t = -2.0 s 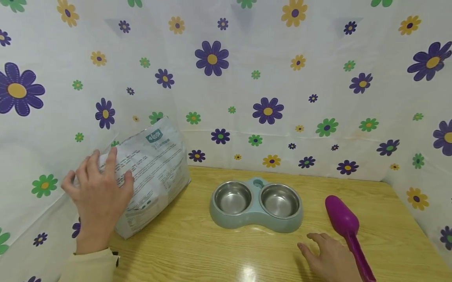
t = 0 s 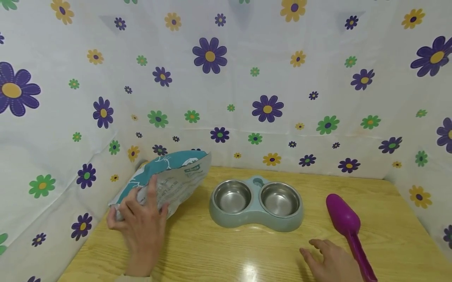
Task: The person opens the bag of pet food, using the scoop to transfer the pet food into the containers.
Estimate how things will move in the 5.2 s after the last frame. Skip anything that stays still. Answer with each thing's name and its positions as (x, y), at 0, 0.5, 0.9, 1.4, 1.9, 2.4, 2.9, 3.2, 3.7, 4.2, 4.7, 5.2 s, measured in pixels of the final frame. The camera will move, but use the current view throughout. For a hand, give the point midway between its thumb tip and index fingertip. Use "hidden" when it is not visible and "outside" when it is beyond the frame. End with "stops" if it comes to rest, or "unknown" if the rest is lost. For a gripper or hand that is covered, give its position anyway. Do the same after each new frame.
teal and white pet food bag: (161, 186) (159, 186) (161, 190) (163, 194) (165, 197) (160, 197) stops
left hand: (159, 186) (153, 184) (153, 202) (160, 216) (164, 226) (163, 228) (178, 227) (179, 225) (178, 222) stops
right hand: (292, 240) (277, 241) (252, 227) (225, 196) (214, 190) (208, 186) (210, 193) (204, 196) (207, 194) (206, 194) (195, 203) (197, 206)

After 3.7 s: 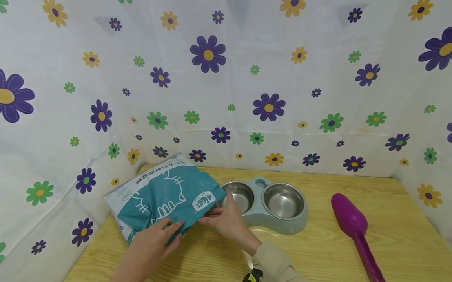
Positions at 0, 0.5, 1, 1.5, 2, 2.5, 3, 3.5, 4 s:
left hand: (179, 226) (176, 225) (178, 226) (178, 226) (177, 221) (178, 218) (175, 215) (175, 215) (170, 207)
right hand: (209, 197) (208, 196) (196, 206) (198, 209) (197, 212) (195, 214) (200, 218) (204, 211) (205, 215)

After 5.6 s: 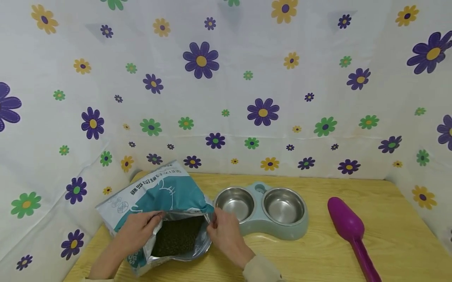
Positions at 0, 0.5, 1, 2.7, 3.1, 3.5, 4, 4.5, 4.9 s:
purple plastic scoop: (350, 227) (350, 227) (350, 227) (362, 218) (344, 210) (271, 230) (215, 248) (208, 240) (201, 239)
right hand: (207, 217) (231, 217) (317, 226) (355, 241) (341, 233) (287, 248) (236, 259) (216, 254) (209, 247)

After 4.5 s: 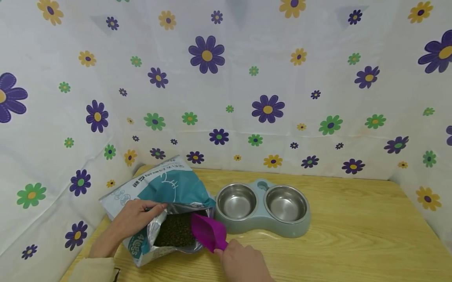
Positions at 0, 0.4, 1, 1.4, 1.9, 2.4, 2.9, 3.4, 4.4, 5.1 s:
purple plastic scoop: (212, 236) (205, 234) (208, 238) (207, 241) (205, 242) (208, 231) (224, 210) (240, 201) (253, 197) (254, 193)
left hand: (164, 203) (164, 203) (165, 203) (165, 202) (165, 203) (159, 209) stops
right hand: (218, 250) (211, 243) (223, 247) (225, 251) (228, 251) (231, 245) (242, 232) (254, 224) (266, 208) (262, 205)

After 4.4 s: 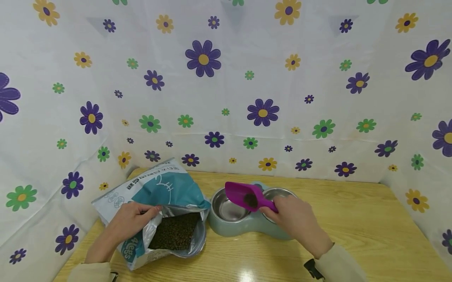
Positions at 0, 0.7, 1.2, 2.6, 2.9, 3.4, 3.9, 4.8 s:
purple plastic scoop: (249, 198) (249, 194) (249, 194) (225, 235) (217, 241) (212, 243) (206, 238) (204, 241)
right hand: (261, 210) (257, 207) (257, 206) (246, 244) (236, 249) (225, 254) (215, 250) (221, 248)

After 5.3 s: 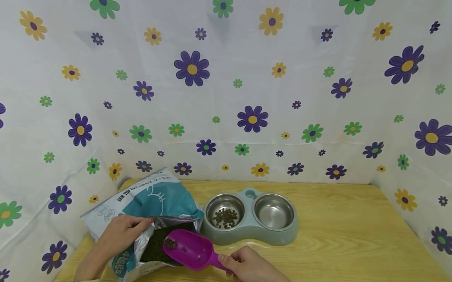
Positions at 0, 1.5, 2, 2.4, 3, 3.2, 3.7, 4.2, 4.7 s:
purple plastic scoop: (195, 251) (195, 252) (200, 253) (212, 241) (239, 219) (243, 216) (244, 212) (245, 210) (245, 208)
right hand: (216, 259) (215, 260) (224, 260) (235, 251) (255, 235) (257, 231) (256, 227) (256, 224) (253, 223)

